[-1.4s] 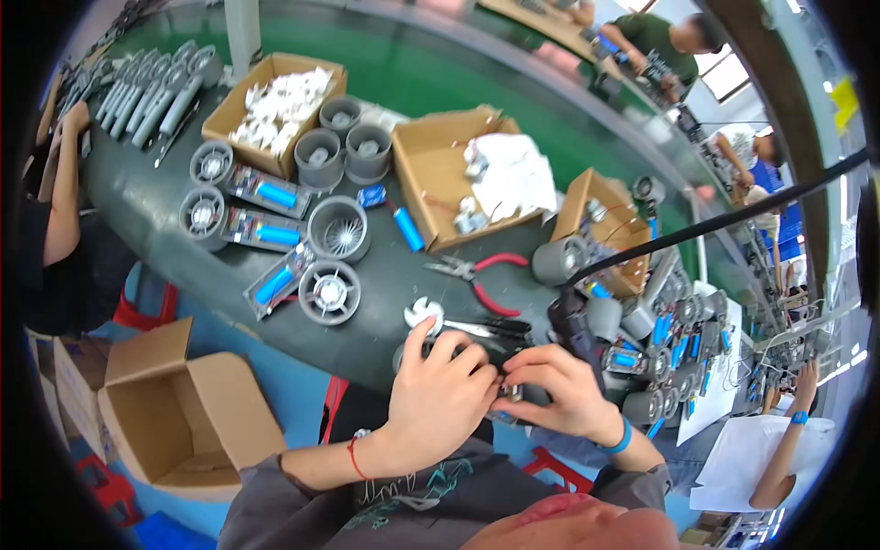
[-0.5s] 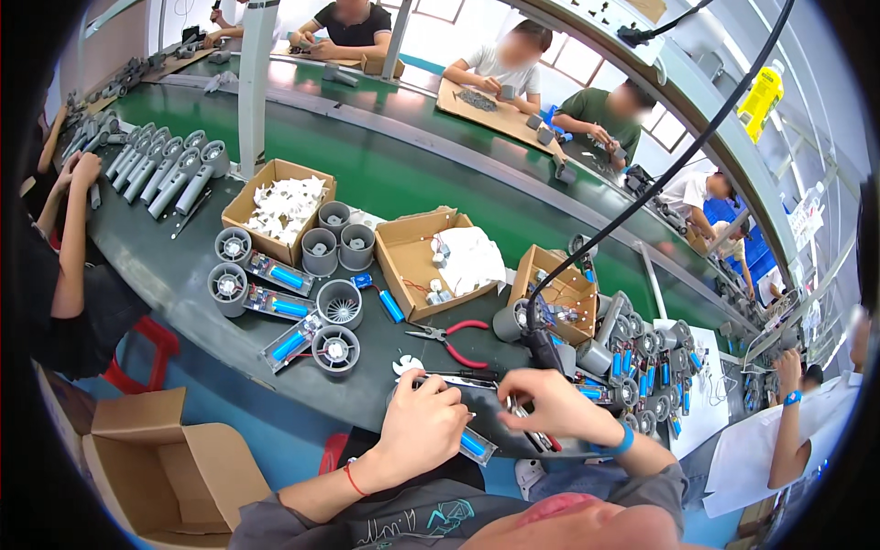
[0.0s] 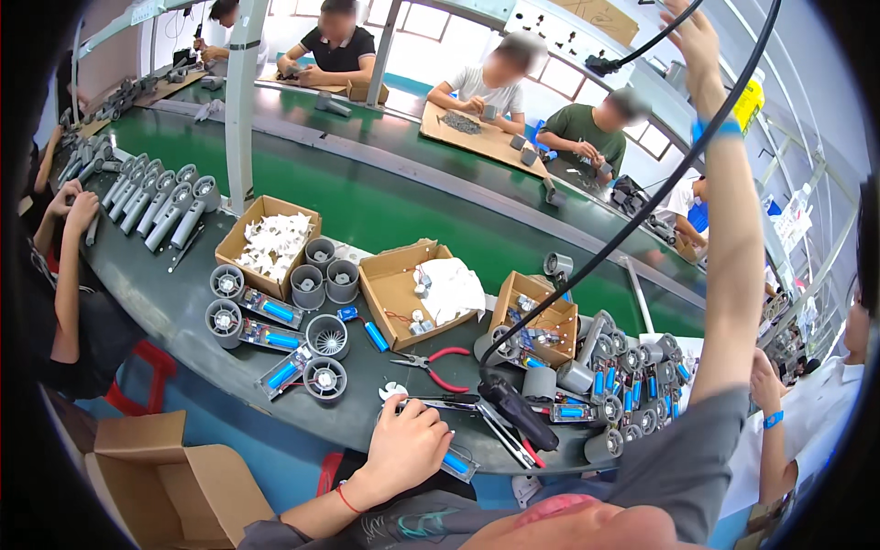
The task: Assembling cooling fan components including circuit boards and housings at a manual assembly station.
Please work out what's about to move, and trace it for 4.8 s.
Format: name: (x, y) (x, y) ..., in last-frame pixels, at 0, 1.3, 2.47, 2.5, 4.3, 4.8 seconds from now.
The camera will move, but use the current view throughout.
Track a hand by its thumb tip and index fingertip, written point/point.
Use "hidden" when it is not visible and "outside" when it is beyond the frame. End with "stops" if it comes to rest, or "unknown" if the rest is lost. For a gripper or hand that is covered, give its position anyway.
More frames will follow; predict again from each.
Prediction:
left hand: (448, 436)/(439, 435) (447, 435)/(439, 434) (431, 434)/(427, 433) (430, 434)/(425, 433) (549, 468)/(550, 463) (679, 380)/(680, 369)
right hand: (675, 0)/outside (520, 355)/(525, 338) (514, 356)/(505, 337) (512, 356)/(503, 338) (701, 375)/(702, 369) (677, 379)/(680, 374)

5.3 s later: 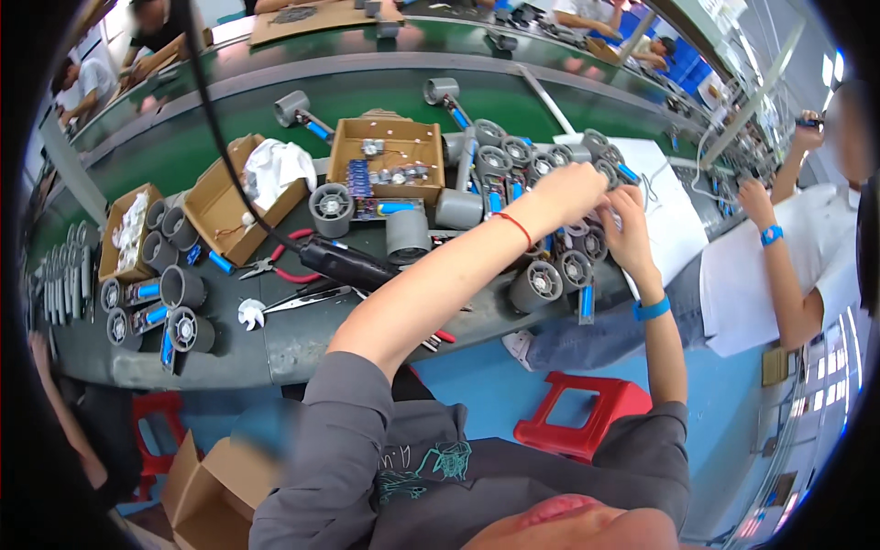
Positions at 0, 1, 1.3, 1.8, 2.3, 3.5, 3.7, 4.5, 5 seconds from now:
gray fan housing with blue battery: hidden (250, 290) (250, 290) (250, 290) (250, 290) (372, 404) (391, 382) (375, 342) (388, 357)
small circuit board with digit display: (514, 286) (293, 453) hidden hidden hidden hidden hidden hidden hidden
left hand: (605, 204)/(587, 196) (295, 443)/(302, 439) (328, 476)/(327, 471) (368, 487)/(366, 485) (403, 509)/(412, 506) (274, 476)/(284, 474) (233, 456)/(263, 480) (277, 385)/(289, 407) (355, 411)/(358, 423)
right hand: (602, 208)/(598, 200) (435, 443)/(422, 441) (284, 392)/(286, 397) (312, 349)/(317, 348) (280, 288)/(270, 276) (239, 374)/(261, 423) (283, 315)/(263, 360) (323, 345)/(332, 272) (373, 321)/(356, 300)

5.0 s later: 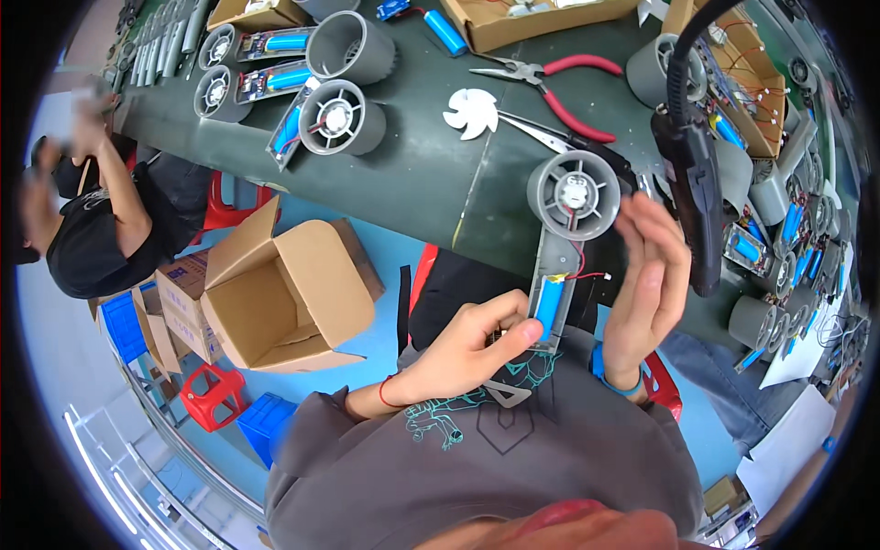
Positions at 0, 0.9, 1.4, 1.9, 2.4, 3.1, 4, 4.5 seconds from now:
gray fan housing with blue battery: (564, 236) (590, 244) (586, 238) (588, 241) (587, 241) (582, 237) (569, 240) (567, 241)
left hand: (538, 329)/(524, 335) (517, 294)/(533, 267) (526, 296)/(533, 257) (520, 320)/(543, 253) (501, 315)/(533, 255) (502, 308)/(522, 260) (507, 293)/(520, 249) (504, 292)/(525, 249)
right hand: (658, 266)/(643, 213) (562, 303)/(564, 287) (562, 293)/(576, 278) (562, 292)/(566, 278) (554, 293)/(557, 281) (548, 292)/(547, 276) stops

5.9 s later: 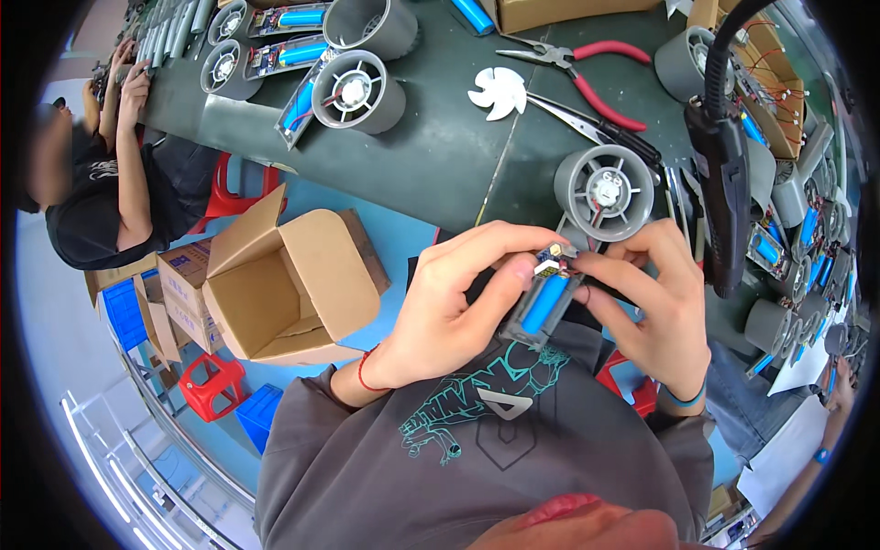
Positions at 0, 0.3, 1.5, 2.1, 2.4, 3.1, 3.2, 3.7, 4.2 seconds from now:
small circuit board with digit display: (554, 260) (560, 260) (572, 268) (582, 283) (586, 292) (583, 295) (581, 294) (584, 308) (590, 288)
left hand: (522, 261)/(553, 238) (531, 252)/(558, 232) (551, 291)/(575, 248) (560, 310)/(580, 263) (558, 316)/(583, 268) (561, 321)/(578, 268) (559, 325)/(579, 271) (554, 334)/(582, 284) (561, 319)/(589, 266)
right hand: (599, 289)/(589, 261) (593, 283)/(593, 264) (602, 273)/(605, 254) (601, 283)/(604, 265) (603, 293)/(606, 269) (600, 288)/(606, 280) (597, 287)/(605, 278) (588, 309)/(597, 275) (584, 314)/(612, 256)

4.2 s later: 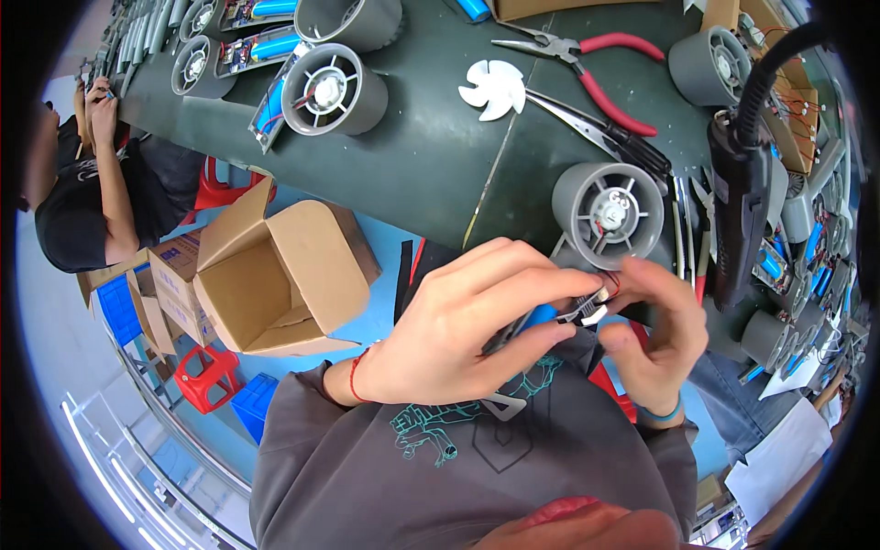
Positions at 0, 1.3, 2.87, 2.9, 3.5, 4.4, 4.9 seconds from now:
gray fan housing with blue battery: (584, 250) (594, 238) (597, 224) (595, 225) (596, 227) (596, 236) (602, 235)
small circuit board with digit display: (587, 307) (589, 265) (601, 249) (600, 250) (600, 250) (596, 259) (604, 257)
left hand: (555, 336)/(588, 285) (564, 266)/(544, 258) (575, 238)/(555, 248) (575, 237)/(555, 248) (575, 242)/(551, 249) (580, 261)/(581, 244) (583, 258)/(584, 248)
right hand: (579, 330)/(613, 274) (605, 270)/(604, 247) (621, 246)/(621, 222) (621, 245)/(622, 221) (616, 248)/(620, 226) (616, 250)/(637, 201) (631, 258)/(630, 237)

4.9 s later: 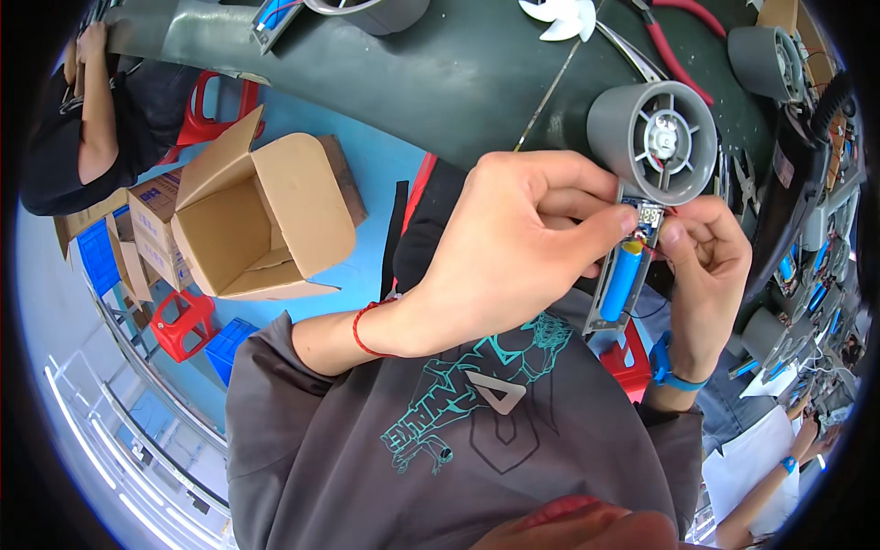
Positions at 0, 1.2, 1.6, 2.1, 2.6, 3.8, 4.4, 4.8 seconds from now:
gray fan housing with blue battery: (643, 197) (639, 196) (636, 188) (636, 185) (637, 191) (628, 204) (623, 201) (622, 176)
small circuit board with digit display: (643, 220) (639, 217) (635, 211) (637, 208) (637, 212) (624, 241) (621, 239) (623, 205)
left hand: (629, 216)/(624, 206) (625, 207)/(619, 205) (623, 204)/(618, 202) (622, 205)/(619, 201) (625, 205)/(619, 196) (608, 227)/(614, 207) (602, 227)/(613, 206) (605, 201)/(607, 181)
right hand: (667, 227)/(667, 205) (656, 240)/(660, 214) (646, 248)/(654, 202) (636, 248)/(651, 210) (634, 250)/(652, 207) (624, 260)/(647, 230) (619, 265)/(641, 224) (644, 253)/(655, 217)

